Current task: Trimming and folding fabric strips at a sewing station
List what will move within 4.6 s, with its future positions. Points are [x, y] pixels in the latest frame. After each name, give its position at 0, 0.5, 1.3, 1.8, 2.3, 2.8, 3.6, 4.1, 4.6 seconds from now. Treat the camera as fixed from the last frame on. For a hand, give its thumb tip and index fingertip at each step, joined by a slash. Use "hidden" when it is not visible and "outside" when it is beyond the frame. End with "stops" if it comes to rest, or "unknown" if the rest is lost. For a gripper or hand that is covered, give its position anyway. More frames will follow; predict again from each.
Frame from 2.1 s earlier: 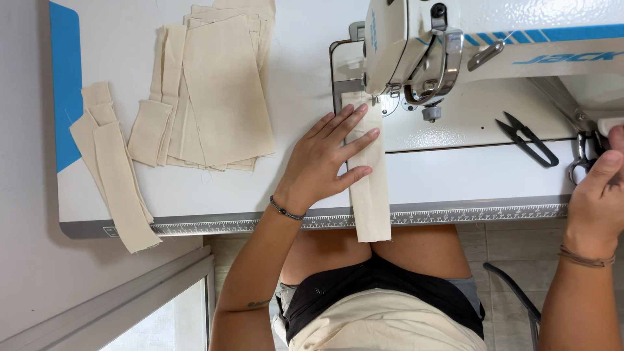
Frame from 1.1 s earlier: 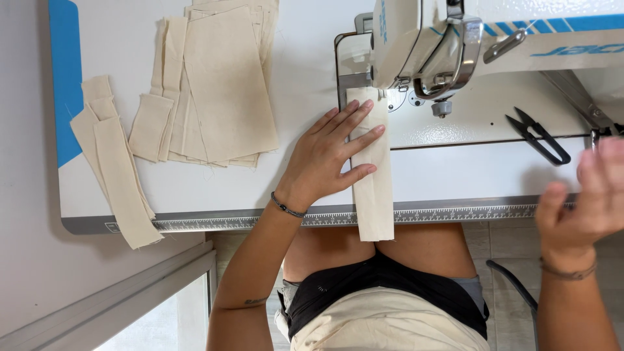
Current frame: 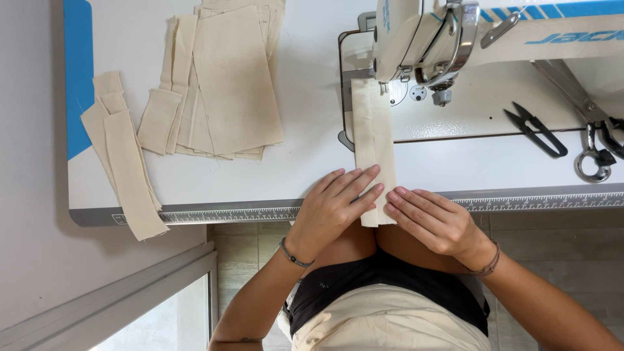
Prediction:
folded cream fabric strip: [373, 153] [373, 149] [370, 127] [369, 118] [366, 98] [363, 83] [360, 60] [358, 46] [358, 35]
left hand: [380, 202]/[383, 185] [374, 199]/[379, 184] [371, 176]/[375, 163] [369, 169]/[375, 156] [363, 152]/[372, 139] [357, 142]/[375, 135] [361, 127]/[377, 122] [357, 115]/[372, 110] [359, 109]/[369, 106]
right hand: [392, 215]/[387, 212] [394, 214]/[386, 208] [384, 206]/[382, 183] [379, 214]/[379, 174] [377, 204]/[379, 158] [378, 188]/[379, 144] [380, 166]/[379, 125] [380, 161]/[378, 116] [380, 165]/[378, 115]

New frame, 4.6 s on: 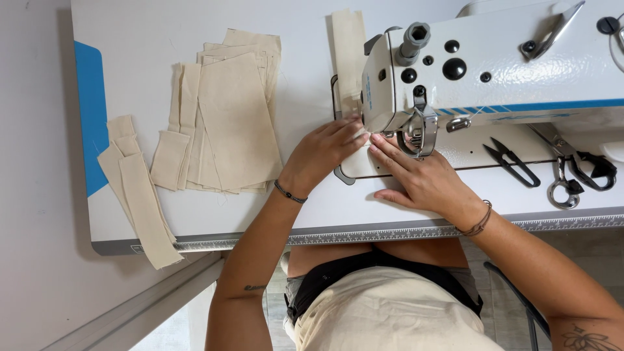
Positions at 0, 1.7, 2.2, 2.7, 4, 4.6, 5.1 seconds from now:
folded cream fabric strip: [350, 78] [350, 65] [349, 65] [350, 64] [316, 103] stops
black thread snips: [512, 163] [512, 163] [512, 163] [512, 163] [384, 159] [390, 165] [390, 165]
left hand: [354, 141]/[363, 139] [372, 152]/[368, 131] [371, 149]/[368, 130] [370, 149]/[370, 131] [361, 150]/[352, 151] [357, 151]/[351, 151] [357, 153]/[352, 152]
right hand: [374, 195]/[371, 150] [607, 165]/[592, 155] unknown

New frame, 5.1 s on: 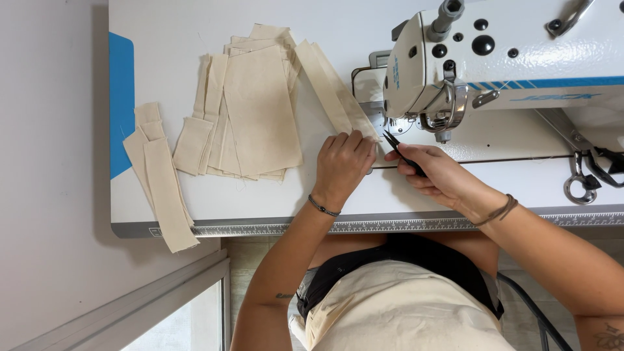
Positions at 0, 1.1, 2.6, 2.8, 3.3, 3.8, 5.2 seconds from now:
folded cream fabric strip: [337, 97] [369, 204] [394, 203] stops
black thread snips: [405, 155] [498, 132] stops
left hand: [372, 145]/[367, 144] [379, 188]/[365, 169] [397, 189]/[388, 155] [397, 187]/[386, 155] [394, 183]/[389, 154] [392, 184]/[389, 151] [393, 183]/[392, 149]
right hand: [400, 145]/[387, 159] [415, 181]/[425, 157] [403, 177]/[398, 154] [408, 178]/[401, 153] [414, 180]/[401, 154] [405, 180]/[392, 156] [395, 182]/[391, 153]

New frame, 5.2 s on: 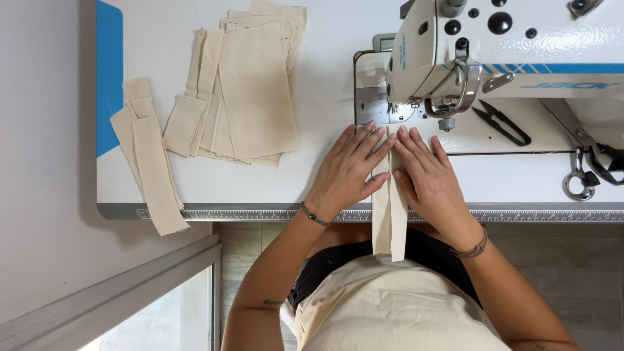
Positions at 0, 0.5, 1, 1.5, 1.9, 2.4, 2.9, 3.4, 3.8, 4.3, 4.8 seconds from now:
folded cream fabric strip: [389, 192] [383, 177] [381, 170] [381, 170] [380, 170] [382, 170] stops
left hand: [392, 172]/[393, 137] [389, 146]/[385, 115] [388, 137]/[390, 109] [386, 140]/[390, 110] [386, 140]/[391, 111] [388, 142]/[395, 116] [387, 207]/[388, 183] [378, 224]/[384, 202] [388, 238]/[389, 208] [405, 165]/[400, 144] [407, 161]/[403, 123]
right hand: [394, 171]/[392, 141] [384, 157]/[386, 124] [381, 154]/[389, 122] [382, 155]/[389, 124] [382, 156]/[390, 125] [388, 189]/[387, 169] [391, 224]/[385, 194] [394, 219]/[389, 210] [400, 229]/[391, 223] stops

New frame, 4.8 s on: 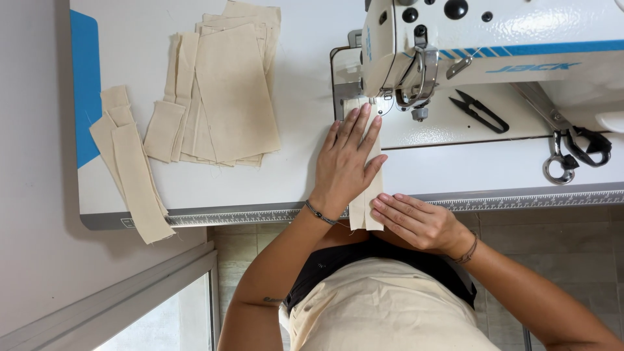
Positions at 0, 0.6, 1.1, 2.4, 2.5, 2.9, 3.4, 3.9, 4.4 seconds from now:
folded cream fabric strip: [366, 163] [364, 164] [365, 164] [366, 165] [365, 165] [365, 163] [363, 158] [360, 156] [358, 150]
left hand: [388, 154]/[381, 116] [384, 153]/[380, 116] [383, 151]/[380, 116] [384, 154]/[382, 120] [384, 154]/[381, 119] [387, 153]/[382, 116] [375, 190]/[368, 167] [375, 218]/[369, 190] [376, 221]/[371, 191]
right hand: [385, 221]/[373, 214] [424, 207]/[431, 181] [588, 145]/[592, 130] [587, 143]/[585, 166] unknown

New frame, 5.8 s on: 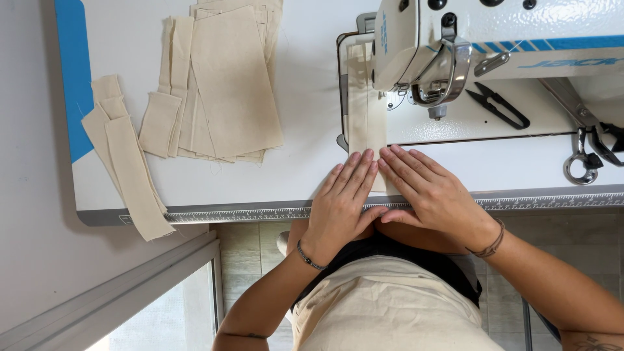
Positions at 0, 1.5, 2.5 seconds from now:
folded cream fabric strip: [367, 120] [361, 87] [360, 67]
left hand: [391, 208]/[378, 162] [393, 178]/[378, 129] [392, 158]/[377, 105]
right hand: [375, 221]/[379, 164] [375, 193]/[380, 130] [374, 190]/[381, 126]

